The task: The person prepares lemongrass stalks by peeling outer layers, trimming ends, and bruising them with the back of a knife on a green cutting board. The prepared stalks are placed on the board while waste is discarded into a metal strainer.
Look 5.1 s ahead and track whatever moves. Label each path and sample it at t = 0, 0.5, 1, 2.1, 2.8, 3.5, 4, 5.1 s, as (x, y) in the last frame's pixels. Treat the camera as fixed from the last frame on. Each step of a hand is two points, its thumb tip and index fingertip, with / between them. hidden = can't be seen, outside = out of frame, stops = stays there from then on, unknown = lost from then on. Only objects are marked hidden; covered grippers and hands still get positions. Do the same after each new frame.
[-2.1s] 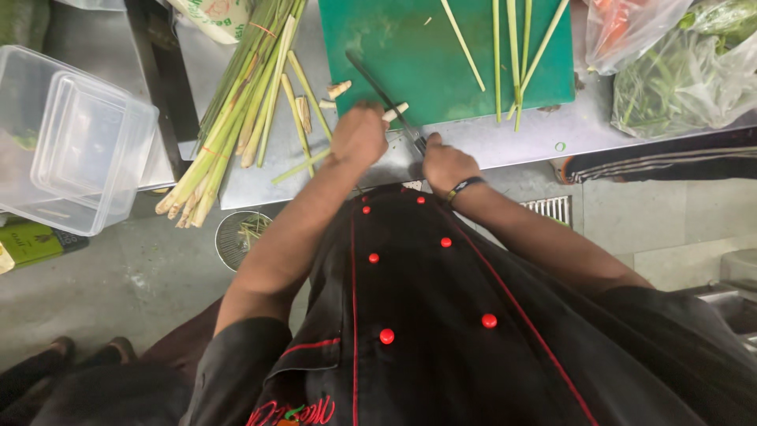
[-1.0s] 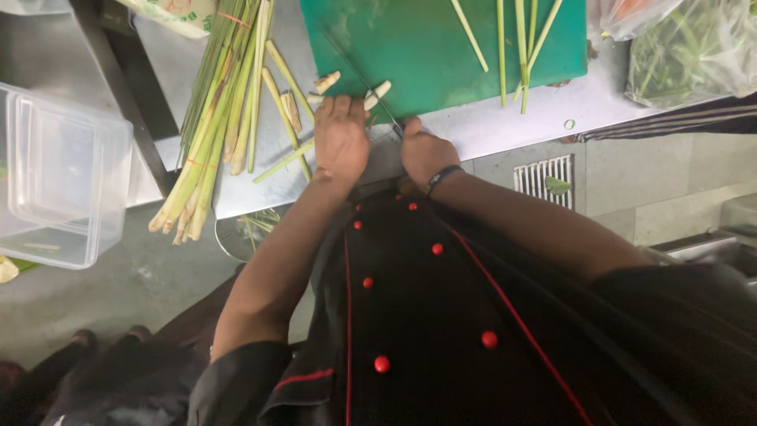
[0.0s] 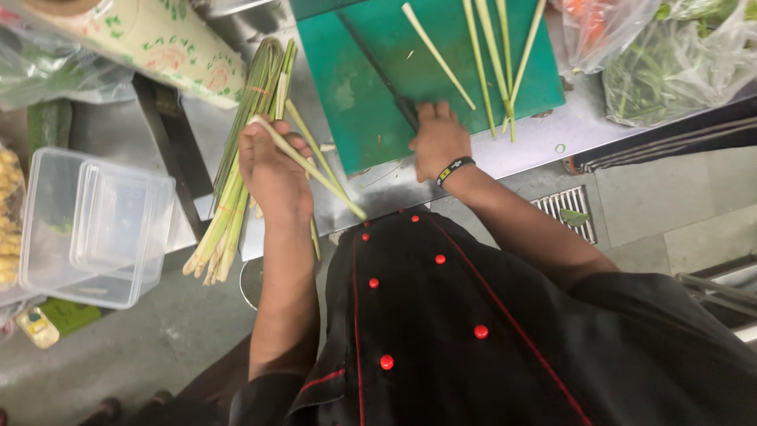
black-handled knife: (381, 73) (387, 74) (387, 74) (387, 74) (451, 109) (386, 130) (386, 143) (449, 130)
lemongrass stalk: (307, 166) (430, 111) (480, 73) (467, 87) stops
lemongrass stalk: (282, 101) (282, 101) (282, 101) (283, 161) (385, 179) (340, 197) (337, 207) (337, 186)
left hand: (254, 127)/(266, 117) (342, 94)/(340, 92) (347, 157)/(346, 154) (293, 215)/(280, 188) (392, 173)/(387, 157) (368, 179)/(355, 172) (363, 179)/(357, 181) (338, 186)/(337, 182)
right hand: (419, 167)/(421, 117) (472, 180)/(462, 171) (454, 152)/(442, 124) (430, 144)/(422, 122) (466, 196)/(458, 168) (439, 199)/(429, 189) (434, 202)/(426, 193) (454, 197)/(446, 184)

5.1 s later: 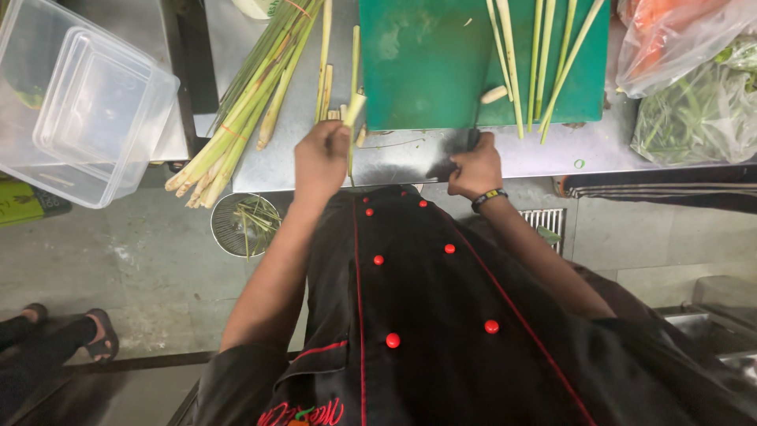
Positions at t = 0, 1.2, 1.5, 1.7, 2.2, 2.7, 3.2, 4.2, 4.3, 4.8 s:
black-handled knife: (479, 101) (399, 61) (374, 94) (374, 94) (374, 94) (374, 94) (374, 94) (430, 58) (433, 59) (464, 47)
lemongrass stalk: (350, 128) (301, 119) (333, 88) (338, 105) (338, 120) (438, 68) (535, 0) (544, 43) stops
left hand: (344, 131)/(343, 127) (293, 82)/(305, 82) (324, 86)/(332, 64) (328, 104)/(319, 76) (309, 104)/(322, 92) (293, 98)/(292, 92) (295, 60)/(289, 47) (280, 144)/(269, 112) (289, 144)/(275, 113) (325, 198)/(309, 151)
right hand: (454, 176)/(450, 161) (452, 141)/(445, 121) (380, 136)/(374, 120) (388, 135)/(387, 129) (384, 148)/(384, 145) (436, 91)/(435, 91) (508, 76)/(507, 54) (473, 130)/(468, 116) (474, 131)/(469, 117) (482, 131)/(476, 119)

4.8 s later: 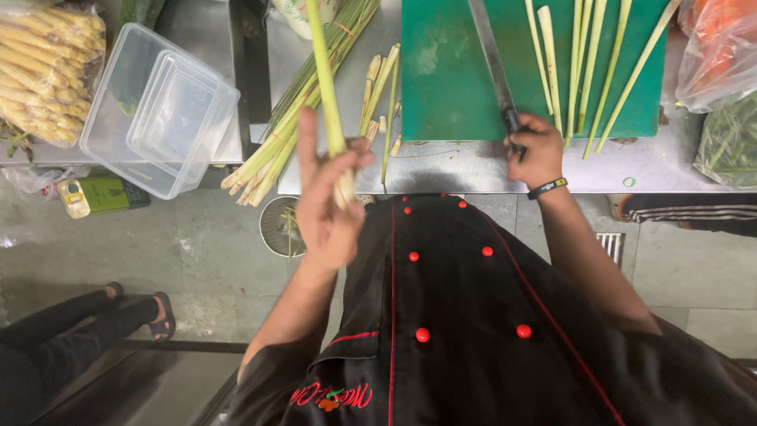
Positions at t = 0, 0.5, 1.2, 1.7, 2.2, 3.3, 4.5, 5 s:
black-handled knife: (496, 69) (522, 110) (437, 112) (447, 138) (431, 120) (449, 88) stops
lemongrass stalk: hidden (473, 254) (382, 145) (364, 157) (364, 155) (304, 164) (288, 163) (326, 153)
left hand: (359, 202)/(348, 157) (387, 208)/(380, 189) (406, 137)/(397, 123) (407, 140)/(400, 130) (405, 136)/(399, 127) (347, 149)/(342, 145) (254, 145)/(258, 122) (303, 154)/(289, 132)
right hand: (516, 149)/(510, 137) (512, 184)/(502, 171) (471, 185)/(467, 176) (471, 187)/(464, 181) (473, 196)/(462, 193) (390, 152)/(382, 151) (390, 178)/(381, 180) (413, 159)/(406, 159)

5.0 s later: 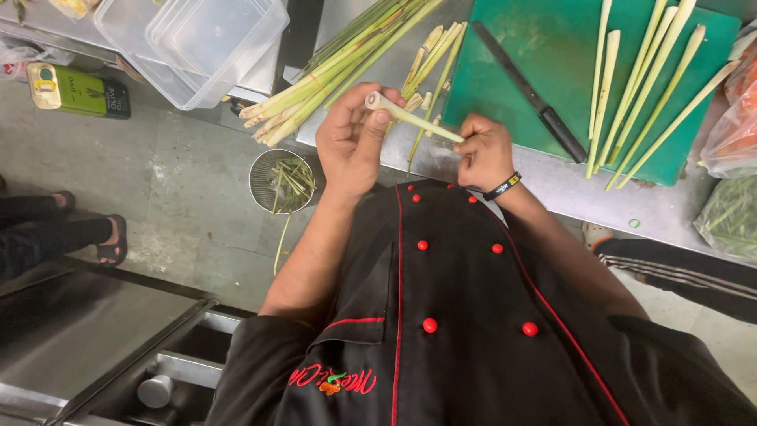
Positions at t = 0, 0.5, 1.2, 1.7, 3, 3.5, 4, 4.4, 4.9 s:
lemongrass stalk: (416, 121) (430, 123) (458, 107) (653, 92) (618, 57) stops
bunch of lemongrass peels: (428, 71) (428, 71) (428, 71) (433, 90) (381, 125) (370, 121) (244, 210) (306, 229) (270, 180)
left hand: (385, 114)/(378, 86) (397, 116)/(380, 100) (340, 97)/(341, 81) (442, 121)/(423, 83) (383, 146)/(383, 123) (374, 145)/(378, 119) (266, 215)/(245, 201) (301, 216)/(298, 209) (267, 178)/(275, 180)
right hand: (466, 153)/(460, 150) (474, 148)/(477, 146) (507, 174)/(493, 164) (593, 167)/(600, 152) (458, 88)/(435, 61) (433, 86)/(429, 83) (439, 87)/(431, 85) (455, 109)/(427, 97) (456, 109)/(436, 98)

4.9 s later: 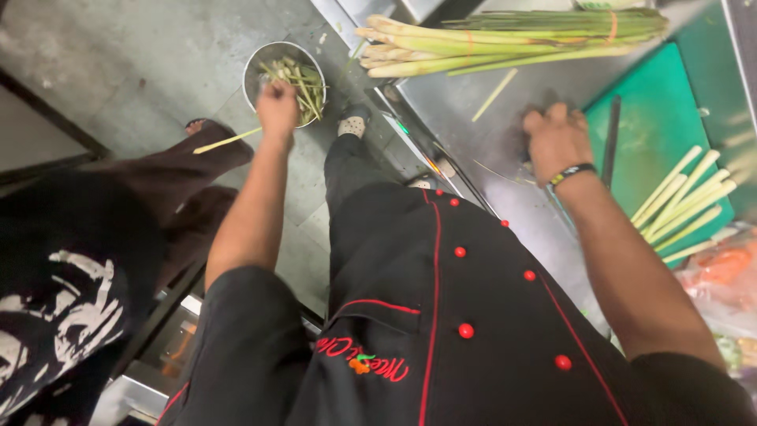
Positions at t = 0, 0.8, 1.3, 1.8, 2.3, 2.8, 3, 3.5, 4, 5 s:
lemongrass stalk: (538, 59) (538, 59) (538, 59) (538, 59) (538, 59) (538, 59) (592, 68) (565, 118) (449, 221) hidden
bunch of lemongrass peels: (290, 85) (325, 95) stops
lemongrass root end piece: hidden (538, 210) (526, 191) (518, 181) (503, 163) (403, 169) (395, 166) (395, 161) (405, 181) hidden
left hand: (287, 81)/(290, 86) (524, 149)/(539, 131) (512, 124)/(520, 80) (437, 85)/(435, 80) (429, 132)/(434, 124) (413, 132)/(422, 135) (403, 124)/(411, 139) (397, 110)/(412, 132) (414, 142)/(420, 148) (270, 80)/(261, 81)
right hand: (538, 147)/(530, 125) (532, 221)/(537, 217) (521, 205)/(525, 200) (518, 199)/(516, 191) (508, 188)/(503, 172) (529, 122)/(549, 68) (529, 113)/(563, 55) (530, 119)/(533, 107) (447, 205)/(440, 201) (561, 219)/(567, 204)

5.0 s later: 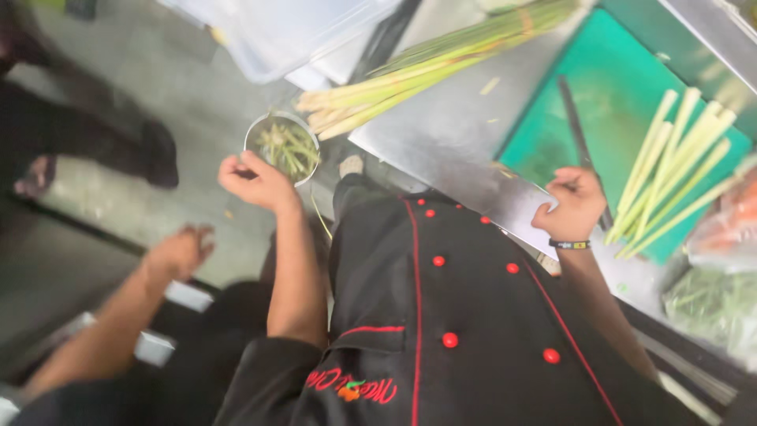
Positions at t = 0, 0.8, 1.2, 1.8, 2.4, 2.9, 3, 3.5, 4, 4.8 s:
black-handled knife: (582, 142) (614, 185) (550, 123) (534, 118) (600, 165) (537, 175) (537, 176) (670, 155) stops
tied lemongrass bundle: (438, 65) (484, 100) (480, 99) (482, 97) (484, 114) (469, 124) (471, 125) (473, 164) (525, 236) (584, 172)
left hand: (244, 155)/(237, 159) (446, 121)/(445, 79) (452, 121)/(438, 83) (436, 137)/(439, 84) (411, 157)/(392, 124) (419, 193)/(395, 177) (425, 195)/(405, 180) (333, 215)/(322, 192) (320, 201)/(311, 203) (267, 112)/(268, 91)
right hand: (548, 201)/(548, 186) (559, 213)/(564, 199) (486, 188)/(488, 176) (458, 168)/(451, 157) (521, 214)/(517, 190) (518, 236)/(505, 223) (516, 236)/(506, 222) (546, 193)/(550, 173) (453, 163)/(435, 153) (725, 51)/outside

